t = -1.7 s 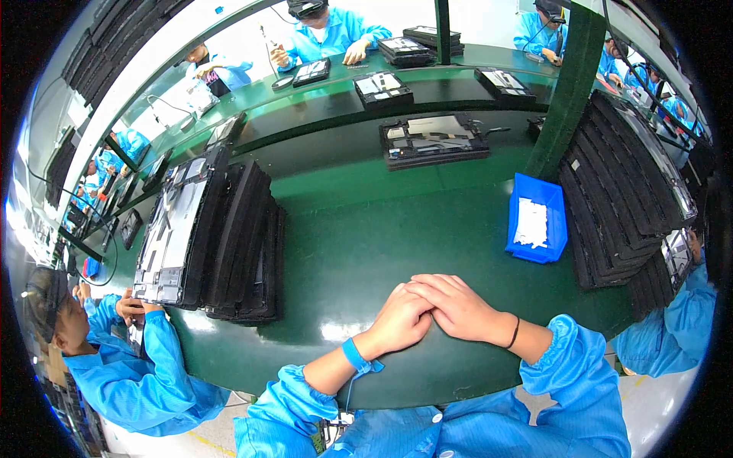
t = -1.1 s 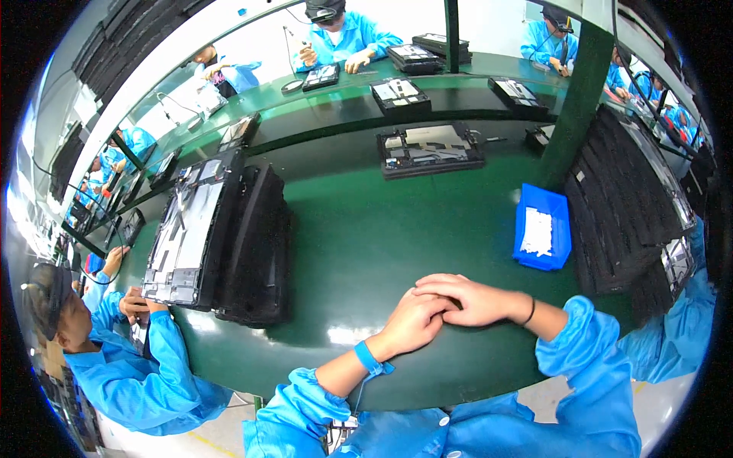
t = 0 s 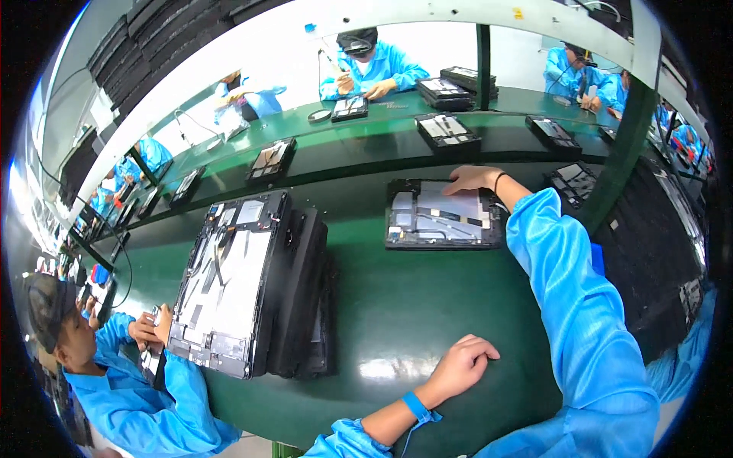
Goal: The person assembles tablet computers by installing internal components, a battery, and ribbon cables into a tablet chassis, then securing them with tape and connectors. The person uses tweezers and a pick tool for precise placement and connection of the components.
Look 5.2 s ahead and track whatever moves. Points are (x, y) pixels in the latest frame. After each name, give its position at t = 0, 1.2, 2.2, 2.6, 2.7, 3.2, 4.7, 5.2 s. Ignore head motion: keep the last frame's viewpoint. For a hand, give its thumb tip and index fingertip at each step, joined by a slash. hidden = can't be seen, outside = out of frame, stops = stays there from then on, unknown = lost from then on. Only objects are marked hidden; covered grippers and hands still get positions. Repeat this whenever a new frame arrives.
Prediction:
open tablet chassis on black foam tray: (442, 214) (503, 351) (504, 348) (503, 351) (505, 353) (515, 351) (502, 351) (509, 346)
white adhesive backing strip: hidden (511, 404) (511, 404) (511, 404) (511, 404) (511, 404) (511, 404) (505, 381)
left hand: (484, 357)/(496, 355) (474, 356)/(453, 324) (476, 387)/(487, 384) (476, 398)/(489, 396) (476, 399)/(487, 398) (484, 352)/(480, 345) (471, 342)/(474, 329) (495, 393)/(512, 389)
right hand: (446, 194)/(457, 191) (514, 326)/(523, 296) (493, 379)/(485, 372) (488, 382)/(488, 379) (488, 381)/(490, 378) (577, 275)/(580, 267) (520, 404)/(508, 403) (504, 382)/(501, 376)

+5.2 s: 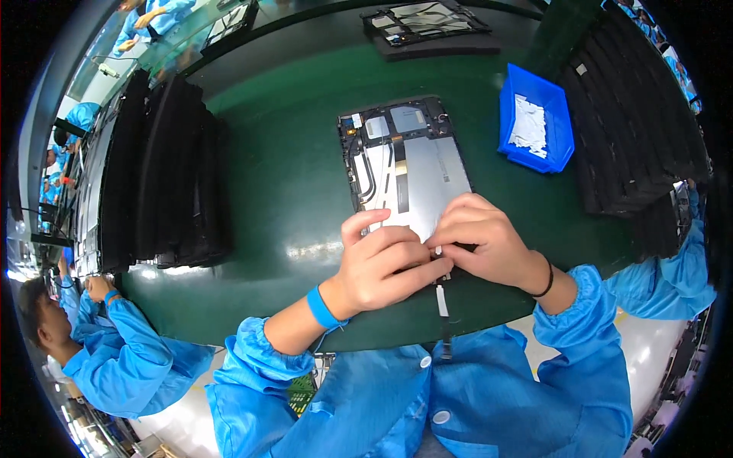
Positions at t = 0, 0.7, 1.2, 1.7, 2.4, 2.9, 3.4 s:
open tablet chassis on black foam tray: (407, 185) (415, 192) (409, 203) (409, 198) stops
white adhesive backing strip: (439, 251) (491, 163) hidden hidden hidden hidden hidden
left hand: (428, 268)/(447, 264) (435, 269)/(452, 267) (428, 205)/(417, 204) stops
right hand: (442, 253)/(434, 244) (501, 157)/(503, 158) (455, 255)/(454, 248) (450, 255)/(449, 252) stops

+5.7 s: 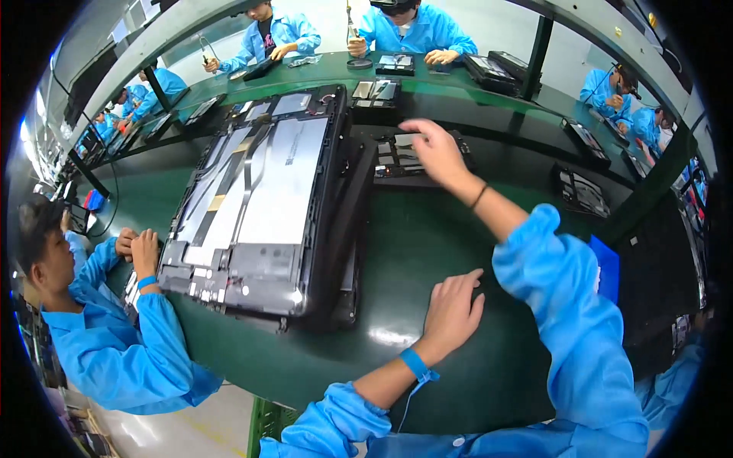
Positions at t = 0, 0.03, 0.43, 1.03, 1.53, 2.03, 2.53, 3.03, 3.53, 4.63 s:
open tablet chassis on black foam tray: (412, 156) (412, 156) (398, 161) (403, 168) (497, 273) (497, 316) stops
left hand: (476, 298)/(475, 277) (480, 297)/(481, 278) (469, 298)/(474, 286) (462, 292)/(466, 280) (478, 318)/(444, 267) (465, 386)/(454, 323) (475, 357)/(487, 358) (485, 378)/(493, 380) (491, 328)/(490, 324) (517, 350)/(519, 337)
right hand: (411, 144)/(405, 128) (422, 139)/(412, 130) (408, 148)/(415, 142) (408, 142)/(410, 135) (531, 277)/(528, 255) (525, 328)/(539, 294) (514, 335)/(513, 328) (531, 308)/(534, 308) (527, 345)/(529, 323) (515, 355)/(519, 350)

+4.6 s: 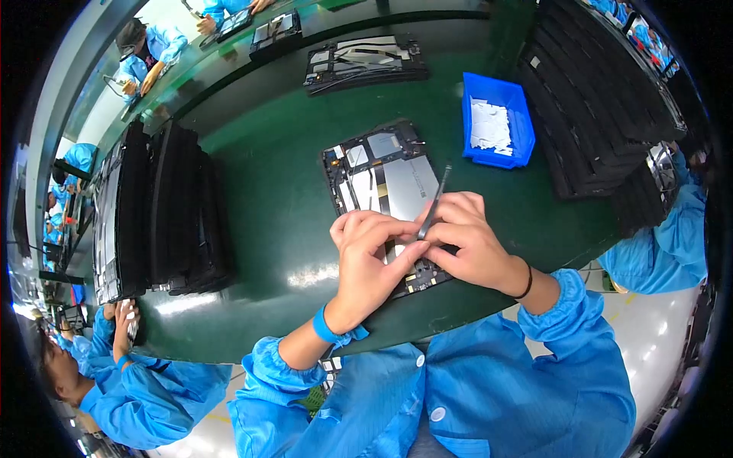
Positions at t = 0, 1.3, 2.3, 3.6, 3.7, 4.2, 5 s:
open tablet chassis on black foam tray: (389, 208) (386, 212) (389, 208) (386, 210) (385, 210) (317, 192) (94, 231)
left hand: (422, 245)/(416, 229) (413, 221)/(407, 219) (410, 223)/(404, 222) (414, 234)/(383, 166) (405, 218)/(357, 162) (305, 205)/(326, 172) (348, 203)/(339, 186)
right hand: (427, 251)/(429, 243) (438, 270)/(433, 264) (436, 264)/(433, 258) (440, 265)/(436, 260) (441, 262)/(437, 254) (444, 195)/(441, 144) (227, 78)/(224, 71)

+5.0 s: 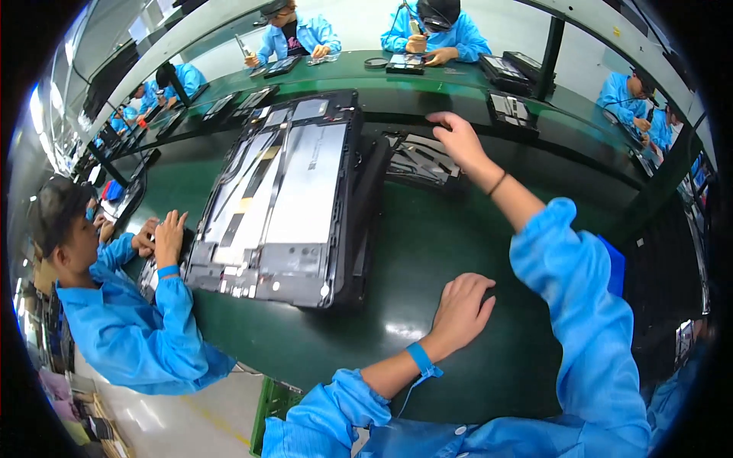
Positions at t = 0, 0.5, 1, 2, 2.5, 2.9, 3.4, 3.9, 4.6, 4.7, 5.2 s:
open tablet chassis on black foam tray: (421, 159) (418, 173) (484, 187) (507, 329) (510, 331) (499, 331) (498, 329) (505, 330) stops
white adhesive backing strip: hidden hidden hidden (512, 381) (582, 294) hidden hidden hidden hidden hidden hidden
left hand: (493, 300)/(492, 283) (484, 300)/(488, 287) (457, 273)/(444, 247) (492, 372)/(504, 375) (507, 370)/(515, 369) (506, 339)/(506, 336) (502, 332)/(507, 319) (522, 372)/(530, 365) (508, 390)/(521, 388) (510, 394)/(522, 391) (528, 339)/(533, 334)
right hand: (434, 130)/(429, 120) (425, 157)/(432, 152) (526, 190)/(527, 169) (524, 366)/(525, 355) (590, 291)/(591, 294) (542, 358)/(541, 346) (516, 366)/(518, 342) (528, 365)/(531, 362) (531, 361)/(534, 359) (547, 337)/(549, 337) (532, 382)/(534, 377)

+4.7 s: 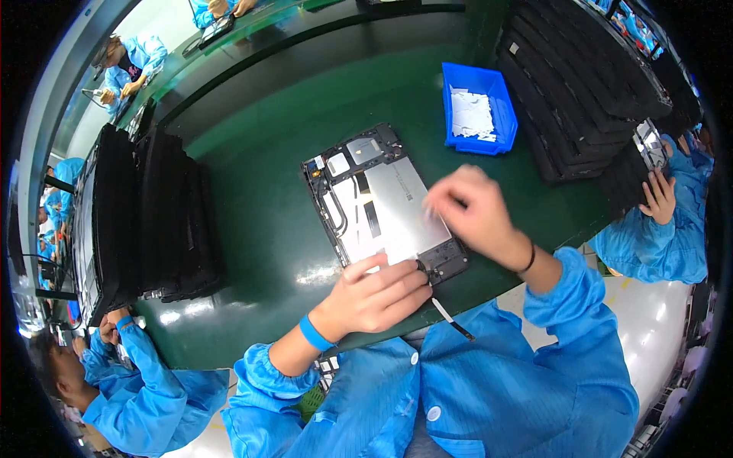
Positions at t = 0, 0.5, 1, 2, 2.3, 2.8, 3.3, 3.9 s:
open tablet chassis on black foam tray: (381, 213) (379, 219) (378, 220) (377, 218) (377, 217) (383, 219) (346, 155) (91, 236)
left hand: (409, 293)/(423, 285) (399, 220)/(398, 211) (396, 220)/(392, 219) (393, 226)/(388, 224) (392, 226)/(388, 222) (344, 226)/(307, 205) (297, 187)/(316, 168) (319, 189)/(322, 174)
right hand: (430, 206)/(435, 204) (437, 267)/(434, 262) (435, 273)/(427, 267) (431, 271)/(427, 265) (427, 281)/(426, 269) (438, 219)/(434, 180) (403, 135)/(393, 90) (87, 202)/(102, 143)

